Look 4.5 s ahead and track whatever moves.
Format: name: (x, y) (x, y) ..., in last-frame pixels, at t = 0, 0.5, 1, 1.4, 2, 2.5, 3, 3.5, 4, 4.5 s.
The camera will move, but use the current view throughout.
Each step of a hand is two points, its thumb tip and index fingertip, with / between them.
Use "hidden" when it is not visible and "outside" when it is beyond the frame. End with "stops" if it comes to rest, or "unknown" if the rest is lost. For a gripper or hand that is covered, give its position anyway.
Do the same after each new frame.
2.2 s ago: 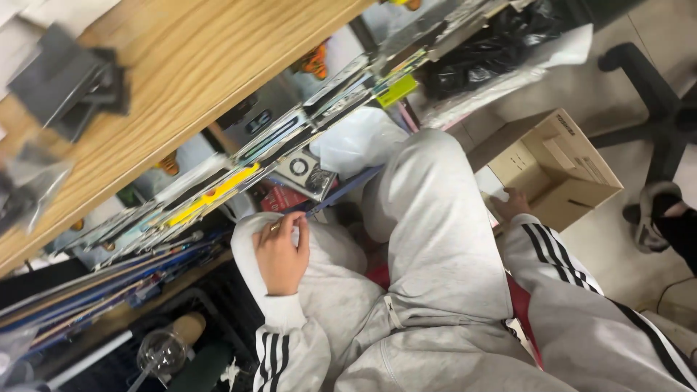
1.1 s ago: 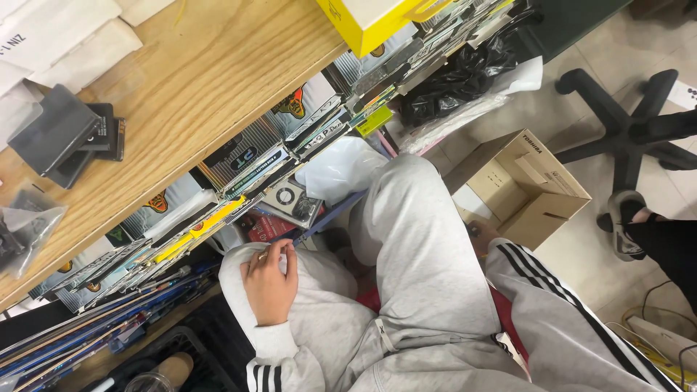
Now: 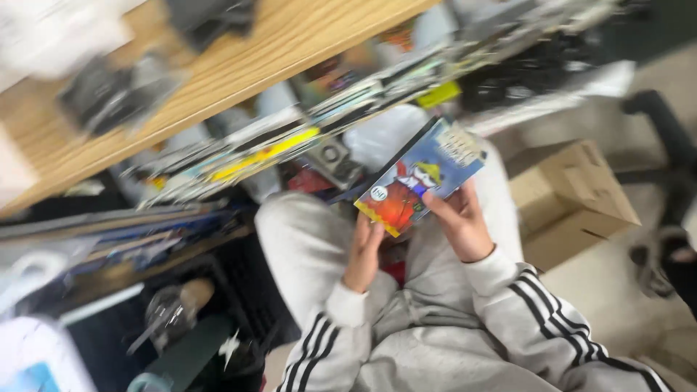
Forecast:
colorful cartoon screen protector box: (420, 176) (382, 185) (376, 206) (385, 236) (286, 277) (274, 228) (321, 220) (345, 229) (377, 256) (377, 256)
stack of white sleeves: hidden hidden hidden hidden (393, 205) (401, 207) (404, 209) (397, 209) (358, 218) (323, 229)
left hand: (375, 219)/(375, 195) (339, 200)/(338, 185) (389, 249)/(315, 181) (413, 285)/(343, 211) (250, 329)/(203, 273) (288, 236)/(211, 249) (281, 213)/(300, 198) (317, 205)/(298, 185) (376, 251)/(354, 207) (323, 245)/(319, 210)
right hand: (428, 196)/(448, 156) (420, 181)/(428, 157) (412, 189)/(410, 176) (413, 180)/(402, 177) (410, 188)/(401, 172) (413, 187)/(399, 166) (419, 183)/(405, 161) (418, 184)/(404, 163) (392, 203)/(393, 176) (387, 261)/(400, 212)

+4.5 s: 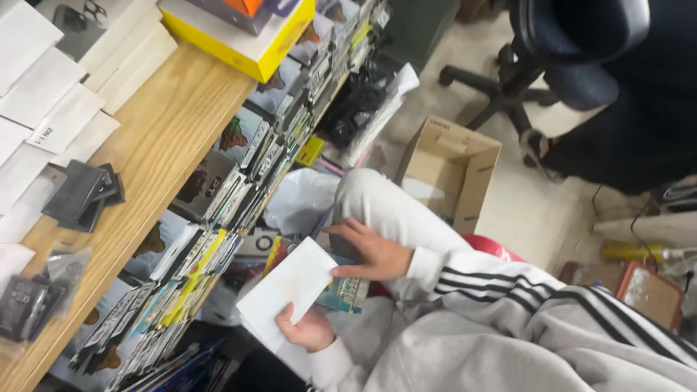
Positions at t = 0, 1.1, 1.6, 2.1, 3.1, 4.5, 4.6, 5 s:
colorful cartoon screen protector box: (335, 285) (439, 172) (437, 158) stops
stack of white sleeves: (285, 294) (306, 308) (315, 295) (307, 314) (321, 314) (379, 310) (378, 306) (349, 320)
white paper sleeve: hidden hidden hidden hidden hidden (380, 311) (379, 308) (366, 278)
left hand: (291, 305)/(274, 283) (299, 326)/(281, 294) (306, 315)/(291, 285) (294, 334)/(282, 300) (306, 338)/(299, 304) (358, 307)/(387, 288) (374, 304)/(390, 287) (360, 308)/(340, 294)
right hand: (336, 276)/(325, 237) (451, 158)/(447, 170) (460, 136)/(449, 140) outside outside/(497, 374) (364, 290)/(362, 283) (360, 283)/(355, 270) (357, 257)/(352, 247)

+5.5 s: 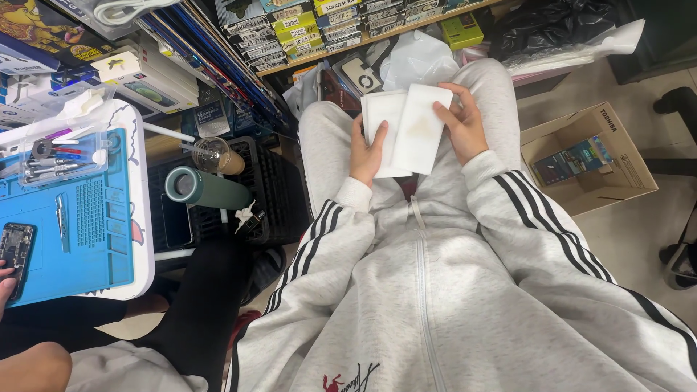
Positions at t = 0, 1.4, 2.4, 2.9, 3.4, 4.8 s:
stack of white sleeves: (382, 133) (400, 146) (394, 147) (396, 146) (397, 145) (388, 144)
white paper sleeve: (420, 130) (408, 143) (399, 146) (401, 145) (401, 144) (389, 144)
screen protector with yellow logo: hidden (468, 77) (425, 99) (427, 99) (430, 100) (429, 93)
left hand: (387, 119)/(367, 107) (409, 132)/(408, 142) (398, 128)/(400, 132) (403, 128)/(404, 135) (402, 129)/(404, 133) (387, 127)/(387, 129)
right hand: (435, 104)/(440, 86) (488, 75)/(481, 69) (409, 126)/(393, 119) (410, 128)/(402, 109) (429, 108)/(433, 83) (425, 121)/(410, 104)

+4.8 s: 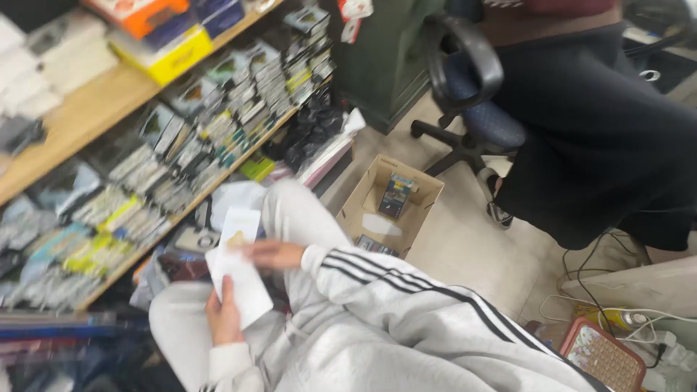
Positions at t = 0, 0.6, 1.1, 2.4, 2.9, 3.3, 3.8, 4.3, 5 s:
white paper sleeve: (241, 287) (236, 281) (237, 284) (243, 284) (246, 282) (255, 285) (255, 293) stops
screen protector with yellow logo: (239, 234) (227, 235) (229, 239) (244, 236) (242, 236) (241, 244) (252, 214) (245, 226) (240, 241)
left hand: (227, 277)/(233, 276) (222, 275)/(225, 272) (224, 274)/(230, 272) (233, 272)/(242, 277) (234, 272)/(242, 277) (227, 270)/(235, 266) (236, 273)/(239, 269) (237, 272)/(242, 269) (241, 272)/(246, 269)
right hand: (249, 256)/(231, 250) (236, 279)/(227, 278) (234, 278)/(220, 270) (237, 263)/(225, 254) (246, 240)/(247, 235) (240, 243)/(237, 237) (258, 217)/(256, 209) (250, 223)/(246, 218) (243, 237)/(238, 233)

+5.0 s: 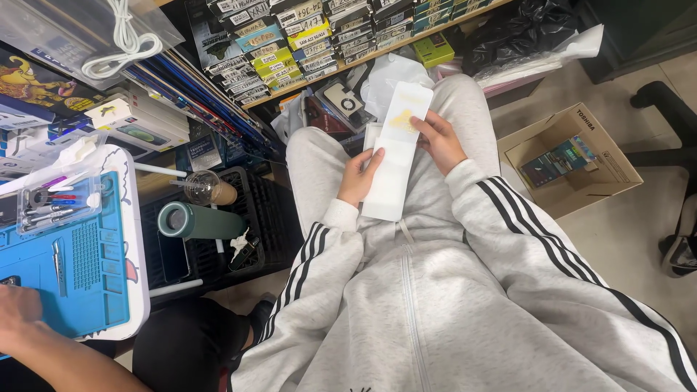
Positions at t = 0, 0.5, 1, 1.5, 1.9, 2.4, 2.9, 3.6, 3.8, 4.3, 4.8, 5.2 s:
stack of white sleeves: (381, 171) (382, 171) (382, 174) (380, 172) (380, 174) (378, 173) (375, 168) (373, 164) (378, 165) (378, 158) (386, 162) (397, 153)
white paper sleeve: (389, 179) (389, 179) (390, 183) (389, 180) (388, 183) (387, 181) (384, 175) (385, 178) (390, 178) (539, 106) (552, 181) (569, 188)
screen protector with yellow logo: (404, 120) (405, 120) (408, 122) (402, 128) (400, 131) (395, 133) (389, 130) hidden hidden hidden hidden hidden
left hand: (388, 150)/(390, 150) (389, 150)/(391, 150) (387, 157)/(387, 156) (390, 152)/(390, 151) (389, 150)/(390, 149) (384, 149)/(385, 148) (382, 146)/(383, 145) (376, 149)/(373, 147) (372, 149)/(378, 149) (368, 146)/(380, 142) (379, 143)/(389, 143) (390, 136)/(400, 139)
right hand: (410, 117)/(406, 111) (409, 118)/(404, 111) (417, 119)/(427, 97) (412, 123)/(419, 95) (410, 126)/(415, 98) (407, 129)/(408, 107) (402, 134)/(398, 122) (391, 149)/(389, 140) (395, 147)/(395, 139) (576, 116)/(596, 101) (574, 182)/(597, 177) (573, 190)/(596, 188)

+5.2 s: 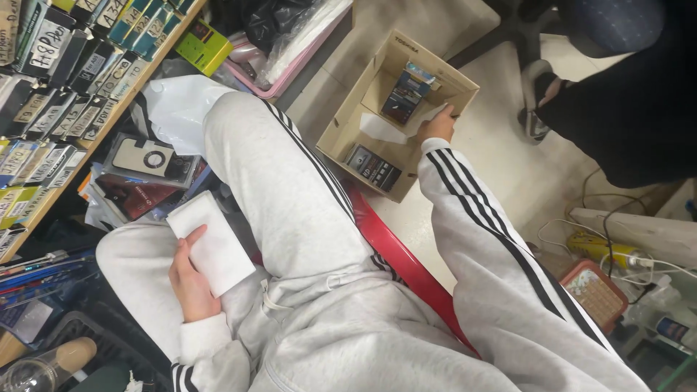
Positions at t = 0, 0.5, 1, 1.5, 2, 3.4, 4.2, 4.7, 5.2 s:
stack of white sleeves: (211, 244) (215, 237) (212, 237) (217, 235) (212, 230) (206, 248) (218, 254) (211, 254) (170, 259)
white paper sleeve: (428, 118) (415, 108) (418, 101) (417, 94) (414, 95) (371, 184) stops
white paper sleeve: hidden hidden hidden hidden hidden (206, 242) (216, 222) (218, 237) (213, 216)
left hand: (186, 237)/(207, 221) (184, 230)/(210, 221) (184, 234)/(209, 225) (188, 229)/(214, 223) (193, 236)/(205, 217) (195, 241)/(194, 225) (210, 249)/(213, 236) (206, 243)/(213, 233) (159, 260)/(134, 243)
right hand: (431, 123)/(447, 111) (416, 112)/(426, 99) (434, 103)/(430, 95) (431, 95)/(436, 86) (427, 95)/(440, 88) (193, 195)/(185, 192) (206, 170)/(212, 175) (196, 191)/(205, 193) (202, 166)/(205, 170)

